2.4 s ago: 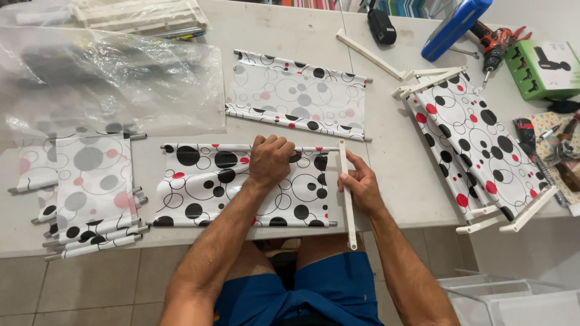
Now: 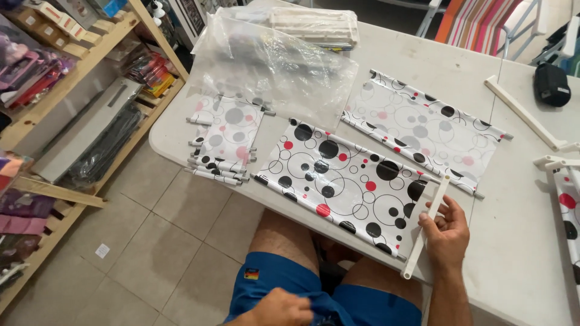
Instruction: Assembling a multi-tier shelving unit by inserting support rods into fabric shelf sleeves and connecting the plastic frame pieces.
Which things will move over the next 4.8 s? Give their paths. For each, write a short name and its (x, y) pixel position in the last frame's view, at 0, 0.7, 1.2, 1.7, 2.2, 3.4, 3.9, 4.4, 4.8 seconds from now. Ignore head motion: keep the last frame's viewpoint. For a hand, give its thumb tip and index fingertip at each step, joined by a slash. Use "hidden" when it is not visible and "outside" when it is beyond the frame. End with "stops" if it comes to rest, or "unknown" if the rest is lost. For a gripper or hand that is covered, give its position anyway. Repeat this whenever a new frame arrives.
white plastic frame bar: (426, 226) (425, 226) (434, 225) (446, 228) (442, 227) (432, 229) (432, 225) (440, 225) (435, 238)
left hand: (315, 316)/(310, 315) (393, 254)/(391, 255) (417, 261)/(411, 255) (425, 266)/(420, 256) (419, 264)/(415, 256) (412, 261)/(411, 261) (414, 260)/(412, 265) (411, 261)/(411, 267) (345, 243)/(342, 230)
right hand: (423, 215)/(440, 197) (406, 249)/(428, 238) (428, 246)/(435, 232) (432, 252)/(446, 231) (432, 250)/(445, 227) (426, 244)/(428, 228) (425, 241)/(430, 225) (421, 243)/(437, 226) (409, 266)/(437, 238)

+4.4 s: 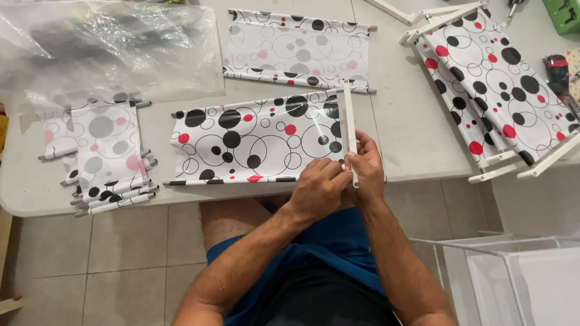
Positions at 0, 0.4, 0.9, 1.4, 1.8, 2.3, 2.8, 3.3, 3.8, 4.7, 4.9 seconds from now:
large circle-patterned fabric shelf with rods: (260, 139) (258, 146) (326, 119) (356, 68) (292, 133) (286, 137) (286, 137) (286, 137) (286, 137) (274, 137) (275, 137)
white plastic frame bar: (351, 132) (352, 145) (295, 171) (263, 172) (203, 125) (204, 109) (204, 109) (196, 133) (188, 139) stops
white plastic frame bar: (385, 6) (385, 6) (385, 6) (385, 6) (385, 6) (385, 6) (385, 6) (363, 1) (393, 84) (377, 139) (377, 141)
large fabric shelf, pale underside: (298, 51) (298, 51) (298, 51) (298, 51) (298, 51) (307, 33) (280, 38) stops
left hand: (345, 175)/(347, 180) (287, 192)/(280, 181) (250, 140)/(245, 135) (243, 100)/(245, 94) (263, 82)/(250, 95) (271, 64)/(273, 67) (267, 82)/(265, 74) (208, 162)/(201, 154) (256, 134)/(252, 126) (345, 92)/(345, 97) (346, 91)/(344, 100)
right hand: (348, 155)/(354, 134) (347, 179)/(357, 144) (359, 153)/(378, 127) (325, 191)/(329, 168) (291, 210)/(289, 179) (315, 219)/(301, 199) (355, 128)/(352, 114) (377, 7)/outside (392, 71)/(396, 53) (376, 118)/(372, 97) (378, 119)/(373, 97)

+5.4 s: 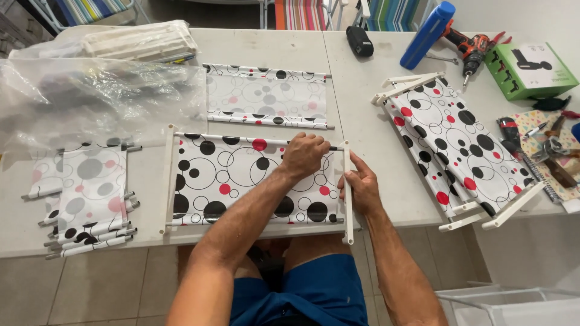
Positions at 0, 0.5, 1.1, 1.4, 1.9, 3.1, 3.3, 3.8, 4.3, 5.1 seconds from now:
large circle-patterned fabric shelf with rods: (254, 179) (249, 173) (257, 175) (257, 173) (248, 167) (248, 163) (248, 169) (256, 173) (274, 179) (273, 181)
white plastic frame bar: (167, 179) (163, 169) (175, 169) (173, 168) (161, 158) (162, 157) (158, 166) (167, 174) (168, 178) (156, 179)
white plastic frame bar: (348, 193) (351, 193) (348, 189) (344, 180) (334, 181) (333, 177) (332, 175) (341, 179) (365, 179) (370, 171)
left hand: (324, 145)/(326, 151) (325, 148)/(325, 152) (328, 147)/(330, 137) (329, 226)/(333, 212) (323, 215)/(321, 216) (328, 205)/(325, 205) (331, 209)/(326, 210) (293, 205)/(288, 191) (163, 209)/(175, 215) (161, 214)/(178, 223)
right hand: (348, 173)/(350, 150) (347, 175)/(348, 151) (345, 173)/(353, 150) (343, 165)/(350, 154) (335, 206)/(344, 185) (338, 195)/(343, 186) (336, 197)/(338, 187) (340, 204)/(348, 187) (371, 197)/(363, 187) (373, 179)/(360, 199)

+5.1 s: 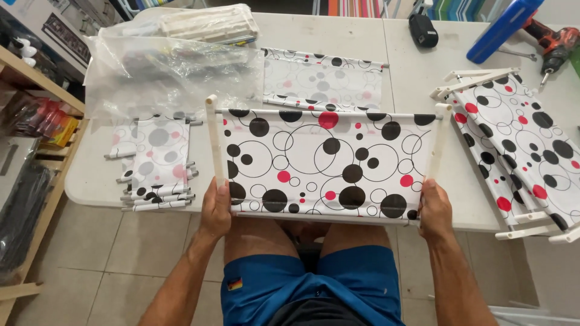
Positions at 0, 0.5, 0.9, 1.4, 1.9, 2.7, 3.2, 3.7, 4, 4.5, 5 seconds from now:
large circle-patterned fabric shelf with rods: (326, 165) (332, 168) (329, 189) (327, 199) (330, 187) (333, 172) (472, 92) (381, 142) (325, 172) (328, 169) (307, 162)
white plastic frame bar: (216, 152) hidden hidden hidden hidden (269, 141) (403, 16) (294, 101) (214, 164) (220, 160) (197, 150)
white plastic frame bar: (434, 163) (470, 172) (466, 196) (461, 203) (451, 196) (447, 178) (511, 212) (446, 189) (404, 174) (401, 169) (383, 172)
left hand: (223, 184)/(235, 194) (194, 139)/(175, 94) (162, 141)/(192, 136) (165, 153)/(187, 156) (183, 148)/(201, 125) (233, 178)/(246, 193) (264, 184)/(257, 169) (231, 182)/(233, 173) (180, 202)/(179, 194) (165, 197)/(173, 192) (157, 186)/(169, 188)
right hand: (434, 172)/(415, 192) (486, 132)/(498, 98) (510, 127)/(485, 121) (506, 141)/(482, 152) (493, 143)/(467, 154) (430, 194)/(412, 199) (498, 184)/(492, 180) unknown

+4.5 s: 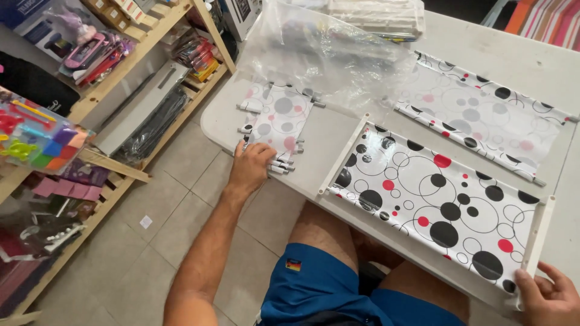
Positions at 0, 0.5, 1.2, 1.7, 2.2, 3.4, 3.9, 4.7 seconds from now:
large circle-patterned fabric shelf with rods: (435, 205) (421, 192) (430, 195) (488, 201) stops
white plastic frame bar: (344, 154) (339, 132) (341, 133) (360, 148) stops
white plastic frame bar: (535, 249) (511, 242) (513, 249) (534, 252) (534, 252) (534, 252) (534, 252) (538, 233)
small patterned fabric panel with rods: (281, 122) (282, 117) (312, 86) (502, 147) (522, 198) (559, 192) (572, 240) outside
left hand: (267, 159)/(275, 157) (265, 147)/(273, 152) (329, 64)/(326, 48) (524, 115)/(533, 102) (476, 200)/(504, 144) (504, 239)/(516, 202) (509, 297)/(534, 280) (517, 292)/(534, 270)
right hand: (521, 271)/(540, 264) (495, 255)/(515, 253) (492, 259)/(507, 255) (469, 210)/(495, 189) outside (566, 195)/outside (523, 280)/(533, 287) outside

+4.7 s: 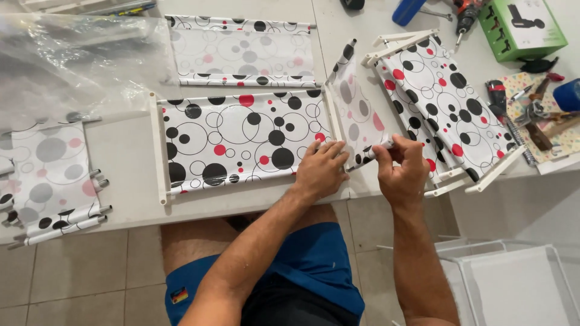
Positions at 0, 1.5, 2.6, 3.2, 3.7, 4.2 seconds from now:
small patterned fabric panel with rods: (357, 109) (352, 107) (351, 106) (349, 101) (349, 106) (357, 123)
left hand: (348, 177)/(348, 155) (353, 174)/(349, 154) (349, 167)/(351, 167) (346, 167)/(348, 168) (289, 171)/(285, 165) (94, 225)/(91, 207)
right hand: (376, 146)/(395, 138) (373, 150)/(388, 145) (369, 157)/(388, 146) (366, 156)/(382, 147) (346, 168)/(364, 157) (363, 171)/(374, 182)

